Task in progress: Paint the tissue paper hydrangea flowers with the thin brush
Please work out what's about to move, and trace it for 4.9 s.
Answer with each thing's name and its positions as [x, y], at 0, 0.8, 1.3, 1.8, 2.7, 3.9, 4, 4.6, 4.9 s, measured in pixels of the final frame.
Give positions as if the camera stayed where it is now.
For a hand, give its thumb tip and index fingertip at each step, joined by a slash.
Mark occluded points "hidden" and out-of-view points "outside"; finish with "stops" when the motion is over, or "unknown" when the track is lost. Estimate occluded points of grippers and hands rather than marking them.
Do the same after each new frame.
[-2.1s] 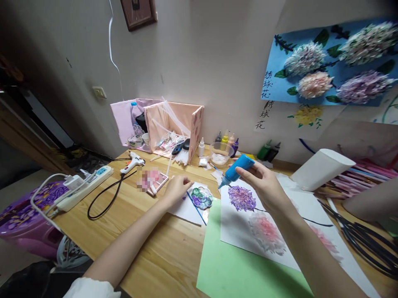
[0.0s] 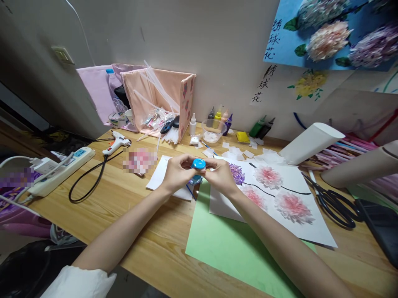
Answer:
left hand: [207, 170]/[201, 164] [204, 171]/[201, 164] [204, 172]/[200, 166] [207, 172]/[200, 165] [203, 164]/[203, 156] [203, 166]/[204, 152] [204, 167]/[205, 153] [206, 172]/[205, 164] [207, 173]/[206, 165]
right hand: [198, 170]/[195, 171] [196, 169]/[194, 169] [194, 170]/[194, 169] [197, 169]/[195, 170] [200, 173]/[193, 163] [194, 169]/[191, 161] [195, 171]/[190, 161] [193, 172]/[191, 165] [194, 172]/[190, 165]

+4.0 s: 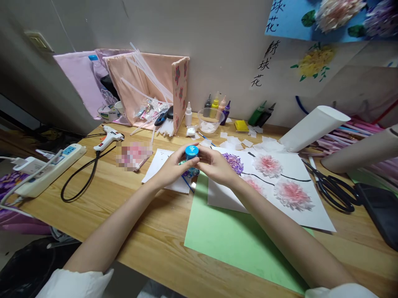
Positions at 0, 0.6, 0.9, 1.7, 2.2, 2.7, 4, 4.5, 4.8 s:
blue paint squeeze bottle: [192, 153] [192, 157] [192, 158] [192, 159] [192, 159] [192, 159] [209, 145] [189, 146] [191, 148]
left hand: [199, 159]/[200, 144] [202, 163]/[201, 156] [203, 165]/[202, 157] [203, 165]/[202, 159] [203, 166]/[201, 160] [202, 165]/[201, 161] [174, 140]/[177, 140] [191, 152]/[195, 147] [189, 152]/[193, 148]
right hand: [190, 163]/[184, 153] [188, 164]/[185, 157] [189, 165]/[185, 157] [191, 165]/[185, 158] [191, 166]/[185, 157] [189, 166]/[184, 158] [208, 139]/[209, 139] [196, 147]/[193, 145] [186, 162]/[188, 152]

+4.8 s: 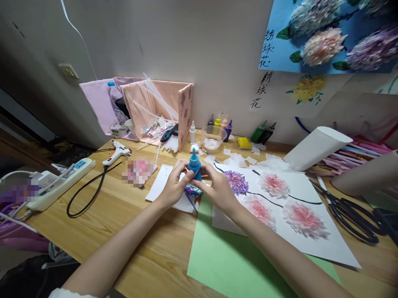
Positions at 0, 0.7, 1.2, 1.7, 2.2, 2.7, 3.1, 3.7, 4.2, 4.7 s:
blue paint squeeze bottle: [195, 166] [195, 172] [191, 175] [193, 177] [196, 181] [196, 178] [197, 175] [196, 179] [197, 183] [220, 168]
left hand: [193, 171]/[198, 167] [198, 173]/[197, 173] [190, 167]/[198, 165] [192, 171]/[195, 170] [194, 177]/[199, 176] [199, 176]/[197, 170] [200, 184]/[203, 174] [195, 176]/[199, 168] [192, 175]/[200, 170] [186, 162]/[194, 162]
right hand: [191, 180]/[192, 170] [193, 184]/[190, 175] [189, 187]/[188, 181] [187, 191]/[193, 185] [191, 196]/[196, 196] [192, 188]/[192, 180] [190, 190]/[189, 185] [187, 190]/[190, 188] [185, 195]/[191, 195] [213, 168]/[212, 169]

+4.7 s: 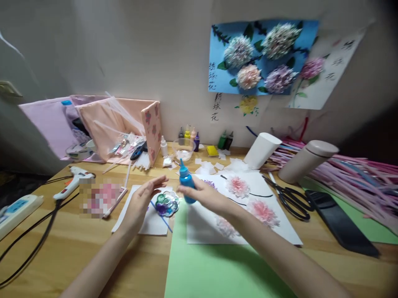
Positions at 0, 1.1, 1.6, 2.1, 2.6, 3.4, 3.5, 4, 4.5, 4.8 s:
blue paint squeeze bottle: [187, 184] [236, 152] stops
white paint squeeze bottle: [164, 147] [164, 147] [164, 147] [164, 147] [164, 147] [162, 176] [161, 189] [166, 191] [165, 195] [167, 195]
left hand: [154, 184]/[164, 180] [157, 188]/[161, 188] [135, 178]/[140, 181] [161, 196]/[162, 202] [161, 202]/[169, 199] [150, 178]/[163, 183] [151, 178]/[162, 185] [166, 195]/[166, 188] [174, 204]/[175, 190] [174, 201]/[176, 194]
right hand: [179, 186]/[180, 186] [231, 164]/[239, 149] [187, 221]/[184, 227] [227, 177]/[224, 178] [182, 138]/[181, 139] [170, 190]/[164, 191] [173, 207]/[165, 208] [162, 205]/[163, 194] [168, 204]/[162, 201] [169, 202]/[165, 201]

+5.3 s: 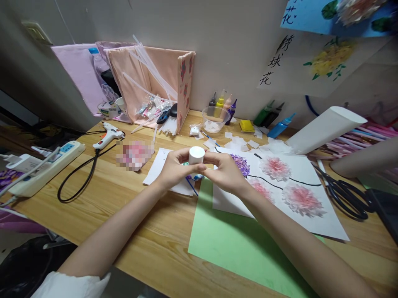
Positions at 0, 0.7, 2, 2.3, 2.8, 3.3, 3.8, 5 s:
white paint squeeze bottle: [197, 156] [197, 158] [197, 157] [204, 159] [198, 156] [197, 156] [206, 154] [207, 153]
left hand: [208, 168]/[206, 154] [210, 167]/[212, 152] [207, 162]/[210, 149] [206, 163]/[209, 143] [208, 170]/[204, 139] [212, 173]/[203, 146] [208, 171]/[202, 156] [154, 130]/[175, 131]
right hand: [196, 166]/[190, 164] [195, 167]/[191, 162] [194, 169]/[191, 156] [187, 161]/[197, 160] [186, 140]/[194, 161] [194, 135]/[193, 163] [202, 138]/[199, 148] [212, 153]/[213, 139]

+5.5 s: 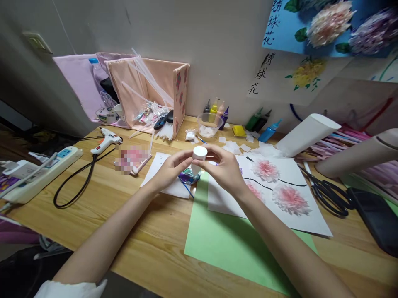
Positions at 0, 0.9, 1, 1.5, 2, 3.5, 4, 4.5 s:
white paint squeeze bottle: [199, 157] [195, 156] [194, 157] [194, 162] [195, 164] [207, 148] [195, 159] [193, 183]
left hand: [194, 158]/[199, 151] [195, 165]/[193, 153] [197, 168]/[195, 154] [202, 172]/[194, 162] [203, 171]/[195, 164] [175, 143]/[187, 142] [196, 168]/[199, 151] [181, 153]/[188, 155]
right hand: [192, 162]/[195, 151] [190, 168]/[195, 157] [190, 168]/[194, 157] [196, 170]/[195, 165] [198, 170]/[197, 166] [207, 149]/[207, 148] [202, 152]/[196, 153] [191, 174]/[183, 176]

